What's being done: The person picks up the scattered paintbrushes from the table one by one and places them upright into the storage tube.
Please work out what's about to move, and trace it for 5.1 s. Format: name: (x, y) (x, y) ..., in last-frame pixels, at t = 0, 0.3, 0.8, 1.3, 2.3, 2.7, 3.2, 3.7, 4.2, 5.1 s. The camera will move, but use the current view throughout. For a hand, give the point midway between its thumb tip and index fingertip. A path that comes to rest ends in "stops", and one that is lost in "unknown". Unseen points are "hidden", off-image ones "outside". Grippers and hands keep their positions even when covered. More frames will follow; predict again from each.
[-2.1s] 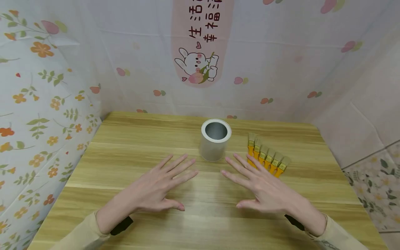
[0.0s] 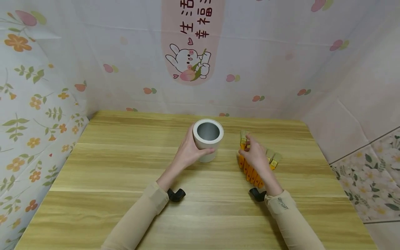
white cylindrical storage tube: (208, 140) (205, 144) (204, 149) (204, 152) (208, 158) stops
orange-handled paintbrush: (242, 149) (241, 148) (239, 147) (241, 138) (230, 130) (221, 137) (213, 149) (206, 153) stops
left hand: (209, 136) (206, 140) (205, 145) (206, 149) (208, 157) stops
right hand: (246, 143) (245, 145) (243, 145) (245, 139) (232, 132) (224, 138) (222, 145) (244, 131) (251, 135) (248, 149)

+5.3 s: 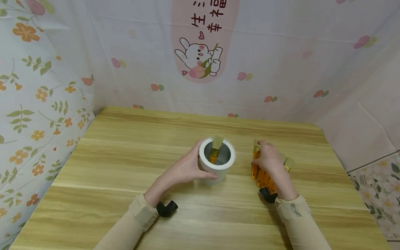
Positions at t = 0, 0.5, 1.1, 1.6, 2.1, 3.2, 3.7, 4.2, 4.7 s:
orange-handled paintbrush: (256, 156) (254, 154) (260, 133) (261, 131) (239, 139) (219, 155) stops
orange-handled paintbrush: (261, 172) (261, 172) (261, 172) (261, 172) (261, 172) (261, 172) (261, 172) (261, 172) (258, 161)
right hand: (257, 152) (257, 151) (265, 129) (266, 130) (246, 139) (256, 132) (265, 136) (269, 147) (262, 154)

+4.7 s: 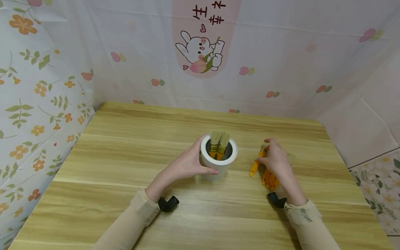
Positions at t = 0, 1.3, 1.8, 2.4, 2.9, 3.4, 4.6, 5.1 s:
orange-handled paintbrush: (260, 157) (264, 129) (256, 132) (235, 141) (226, 151) stops
orange-handled paintbrush: (267, 172) (267, 172) (267, 172) (267, 172) (267, 172) (267, 172) (269, 162) (265, 159)
right hand: (263, 150) (268, 128) (259, 134) (244, 140) (241, 143) (269, 135) (272, 152) (267, 152)

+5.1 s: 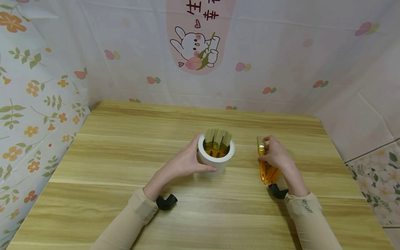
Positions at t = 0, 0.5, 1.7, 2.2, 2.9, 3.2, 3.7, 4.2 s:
orange-handled paintbrush: (262, 156) (260, 146) (244, 139) (217, 148) hidden hidden hidden hidden
orange-handled paintbrush: (273, 168) (273, 168) (273, 168) (273, 168) (273, 168) (273, 168) (273, 168) (272, 160)
right hand: (264, 149) (262, 141) (253, 138) (243, 141) (273, 128) (279, 137) (283, 150) (275, 154)

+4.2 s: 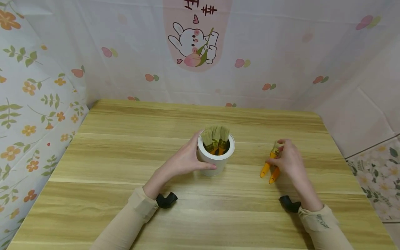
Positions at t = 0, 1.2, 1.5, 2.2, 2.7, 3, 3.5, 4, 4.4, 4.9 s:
orange-handled paintbrush: (272, 157) (273, 124) (265, 117) (230, 132) (223, 146) stops
right hand: (275, 151) (275, 124) (268, 118) (239, 132) (246, 127) (263, 122) (294, 128) (295, 148) (290, 153) (283, 152)

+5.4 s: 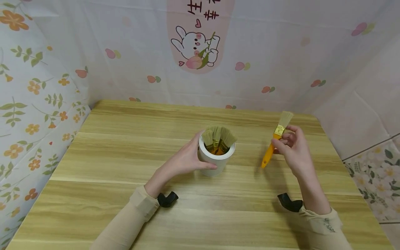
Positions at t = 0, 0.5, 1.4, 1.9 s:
orange-handled paintbrush: (277, 138) (265, 120) (224, 147) (226, 142)
right hand: (280, 133) (269, 116) (239, 129) (246, 128)

